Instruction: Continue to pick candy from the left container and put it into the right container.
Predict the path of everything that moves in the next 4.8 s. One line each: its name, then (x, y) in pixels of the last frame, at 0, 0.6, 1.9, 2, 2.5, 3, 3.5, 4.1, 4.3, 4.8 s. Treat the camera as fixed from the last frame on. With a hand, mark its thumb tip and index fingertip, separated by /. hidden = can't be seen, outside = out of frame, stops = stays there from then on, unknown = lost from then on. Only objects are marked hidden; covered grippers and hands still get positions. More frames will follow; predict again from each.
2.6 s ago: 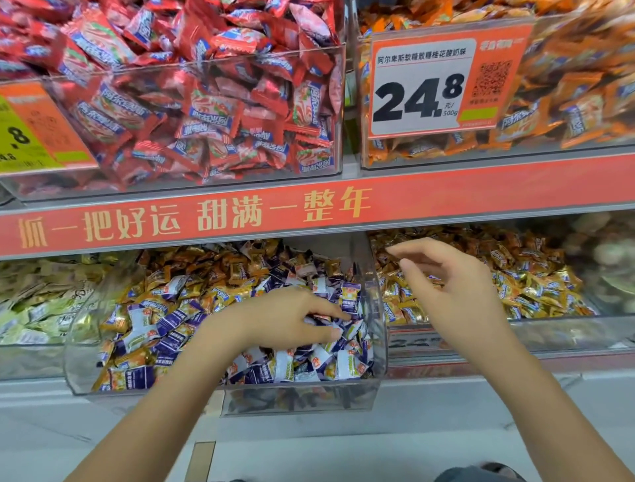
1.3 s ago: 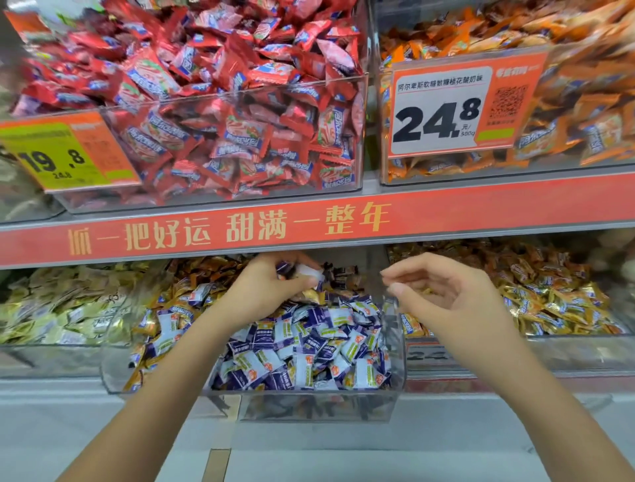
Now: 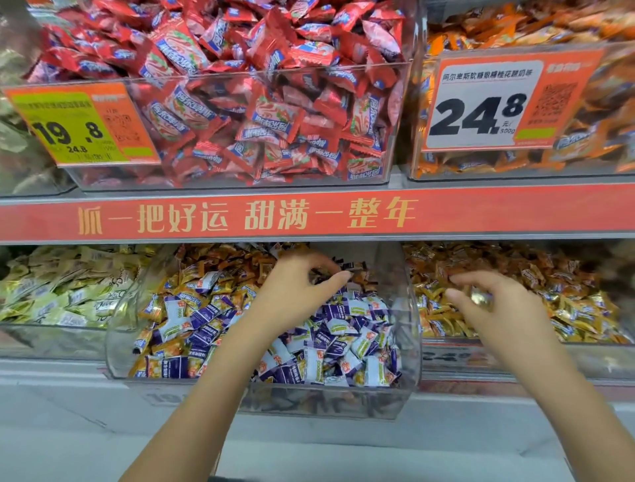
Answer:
gold wrapped candy: hidden (365, 282) (439, 266) (460, 285) hidden hidden hidden hidden hidden hidden
gold wrapped candy: hidden hidden hidden hidden (326, 260) (394, 300) hidden hidden hidden hidden
left hand: (349, 268)/(344, 272) (364, 293)/(372, 286) (316, 271)/(316, 269) (293, 264)/(304, 259) (326, 264)/(330, 255) (408, 314)/(377, 301) (342, 289)/(340, 280) (268, 340)/(276, 334) (267, 339)/(274, 335) (249, 315)/(258, 322)
right hand: (450, 286)/(450, 276) (440, 280)/(444, 263) (443, 273)/(440, 267) (475, 289)/(457, 273) (458, 284)/(441, 269) (456, 278)/(443, 264) (461, 277)/(443, 268) (234, 308)/(235, 255) (237, 304)/(232, 262) (241, 280)/(248, 259)

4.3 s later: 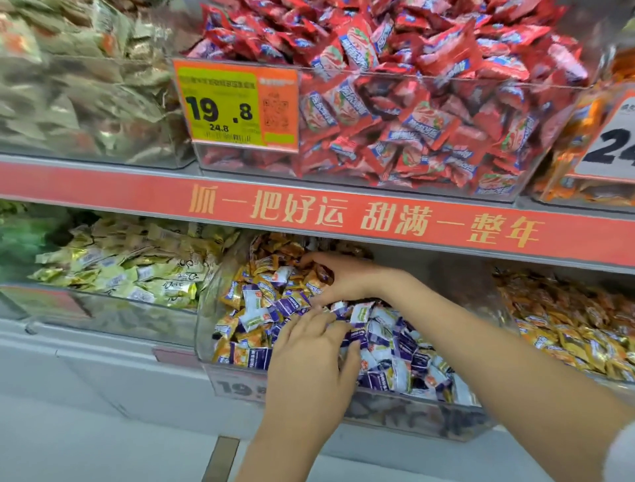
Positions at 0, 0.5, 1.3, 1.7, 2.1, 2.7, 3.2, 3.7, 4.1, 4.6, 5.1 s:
handful of gold wrapped candies: (317, 275) (332, 273) (497, 309) (568, 317) hidden hidden hidden hidden hidden hidden hidden
handful of gold wrapped candies: hidden hidden hidden hidden hidden hidden hidden (362, 278) (371, 286) (399, 304) (390, 272)
gold wrapped candy: hidden hidden hidden hidden hidden hidden hidden hidden hidden (355, 297) (312, 297)
left hand: (355, 342)/(351, 338) (335, 315)/(342, 324) (399, 325)/(398, 331) (432, 340)/(429, 343) (434, 339)/(428, 343) (396, 341)/(392, 343) (321, 327)/(330, 323) (309, 322)/(318, 321) (355, 309)/(344, 268) (358, 296)/(350, 279) (321, 294)/(314, 292)
right hand: (306, 302)/(298, 260) (319, 279)/(319, 259) (465, 282)/(480, 290) (563, 283)/(548, 288) (520, 339)/(497, 308) (563, 314)/(539, 314) (353, 274)/(344, 246) (359, 269)/(355, 261) (372, 277)/(362, 268) (385, 288)/(383, 282) (358, 272)/(368, 275)

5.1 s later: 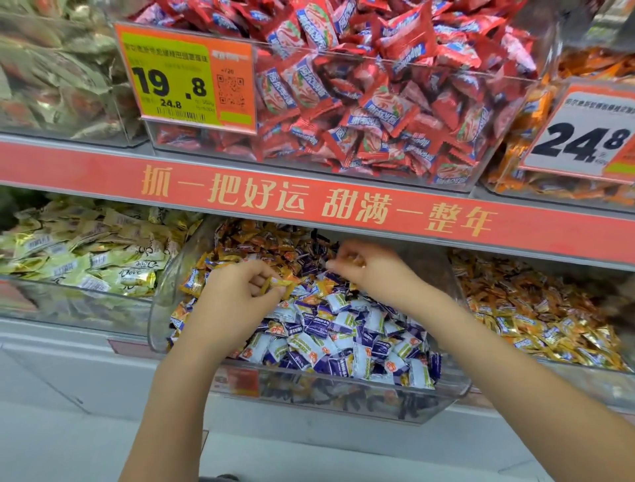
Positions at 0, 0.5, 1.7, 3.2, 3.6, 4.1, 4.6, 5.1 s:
handful of gold wrapped candies: (355, 261) (331, 282) (517, 291) hidden hidden hidden hidden hidden
gold wrapped candy: (276, 285) (264, 271) hidden hidden hidden hidden hidden hidden
handful of gold wrapped candies: hidden hidden hidden (307, 264) (263, 268) (237, 271) (291, 263) (258, 275)
gold wrapped candy: hidden hidden hidden hidden hidden hidden (193, 295) (179, 277)
left hand: (285, 282)/(277, 281) (271, 266)/(267, 268) (467, 324)/(469, 310) (227, 298)/(228, 280) (224, 346)/(220, 283) (229, 330)/(222, 302) (212, 292)/(190, 299) (191, 274)/(176, 275)
right hand: (323, 261)/(334, 264) (303, 288)/(312, 288) (519, 270)/(530, 287) (288, 265)/(287, 265) (228, 283)/(227, 259) (235, 281)/(244, 262) (276, 253)/(275, 260) (243, 278)/(240, 270)

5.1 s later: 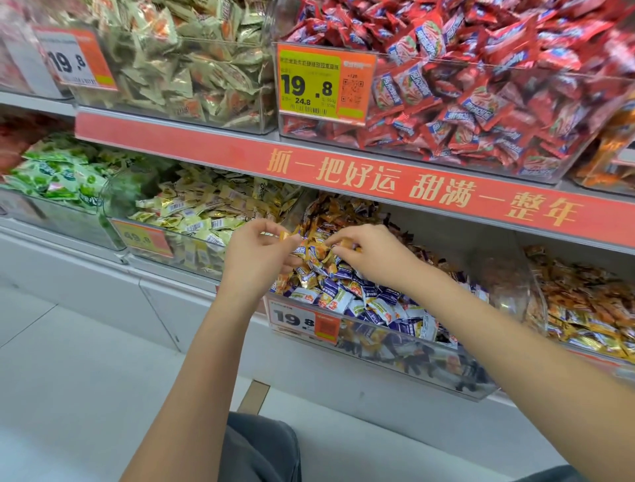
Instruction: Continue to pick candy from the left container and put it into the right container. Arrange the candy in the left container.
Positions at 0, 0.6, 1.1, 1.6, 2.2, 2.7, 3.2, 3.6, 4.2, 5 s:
handful of gold wrapped candies: (342, 246) (324, 254) (375, 239) outside hidden hidden hidden hidden hidden hidden
gold wrapped candy: (288, 237) (284, 254) (343, 249) (549, 312) (596, 296) hidden hidden hidden hidden hidden
handful of gold wrapped candies: hidden hidden hidden hidden hidden hidden hidden hidden (282, 280) (335, 226)
left hand: (297, 236)/(286, 235) (295, 252)/(288, 252) (348, 239)/(346, 242) (553, 301)/(547, 300) (599, 299)/(596, 296) (499, 350)/(517, 356) (259, 258)/(280, 258) (267, 272)/(278, 272) (265, 270)/(276, 270) (301, 247)/(305, 237)
right hand: (331, 246)/(326, 241) (325, 270)/(322, 258) (370, 239)/(367, 245) (625, 301)/(632, 315) outside outside (309, 293)/(305, 272) (361, 268)/(341, 263) (261, 289)/(263, 276) (319, 220)/(326, 235)

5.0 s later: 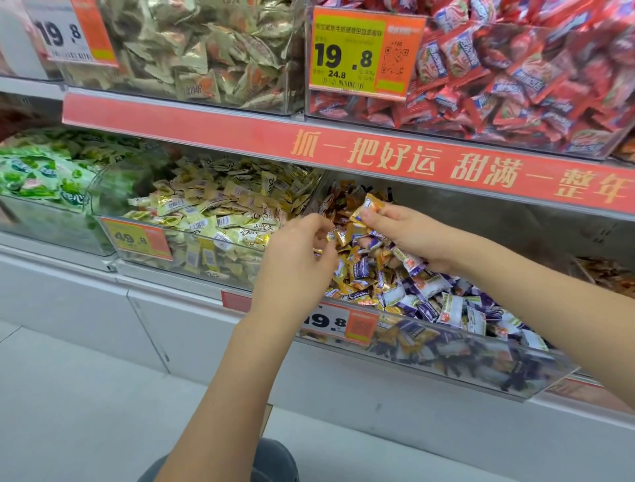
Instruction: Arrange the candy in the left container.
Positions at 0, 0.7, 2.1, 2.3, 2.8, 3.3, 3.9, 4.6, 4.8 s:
handful of gold wrapped candies: (366, 214) (364, 222) (385, 232) (390, 235) (376, 285) (365, 284) (404, 258) (447, 262) (470, 276)
left hand: (331, 238)/(333, 227) (373, 259)/(353, 221) (341, 281)/(341, 270) (356, 294)/(352, 271) (351, 295)/(351, 286) (336, 291)/(346, 277) (364, 274)/(358, 296) (407, 251)/(400, 251) (450, 251)/(463, 248)
right hand: (351, 206)/(353, 226) (372, 207)/(358, 217) (355, 241)/(370, 248) (358, 242)/(374, 248) (356, 300)/(360, 298) (347, 300)/(374, 296) (382, 255)/(399, 269) (433, 250)/(406, 243) (449, 267)/(444, 264)

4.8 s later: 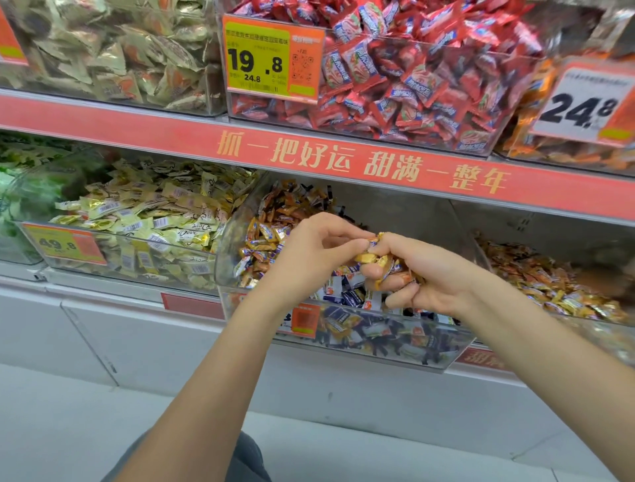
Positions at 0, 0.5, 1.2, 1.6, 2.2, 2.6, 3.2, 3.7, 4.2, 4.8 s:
handful of gold wrapped candies: (381, 261) (526, 243) hidden hidden hidden hidden hidden hidden hidden hidden
gold wrapped candy: hidden hidden hidden hidden hidden (344, 243) (280, 247) (284, 245) (277, 245) (278, 249)
left hand: (364, 240)/(373, 236) (380, 238)/(386, 229) (308, 284)/(321, 282) (281, 280)/(290, 282) (311, 271)/(320, 273) (353, 252)/(340, 222) (288, 248)/(279, 239) (290, 248)/(291, 240) (283, 248)/(284, 239) (286, 252)/(285, 244)
right hand: (364, 255)/(358, 252) (517, 241)/(499, 240) (392, 254)/(384, 247) (365, 264)/(344, 265) (364, 276)/(363, 266) (345, 229)/(346, 231) (355, 284)/(336, 271) (354, 284)/(342, 261) (296, 264)/(301, 260) (320, 237)/(325, 246)

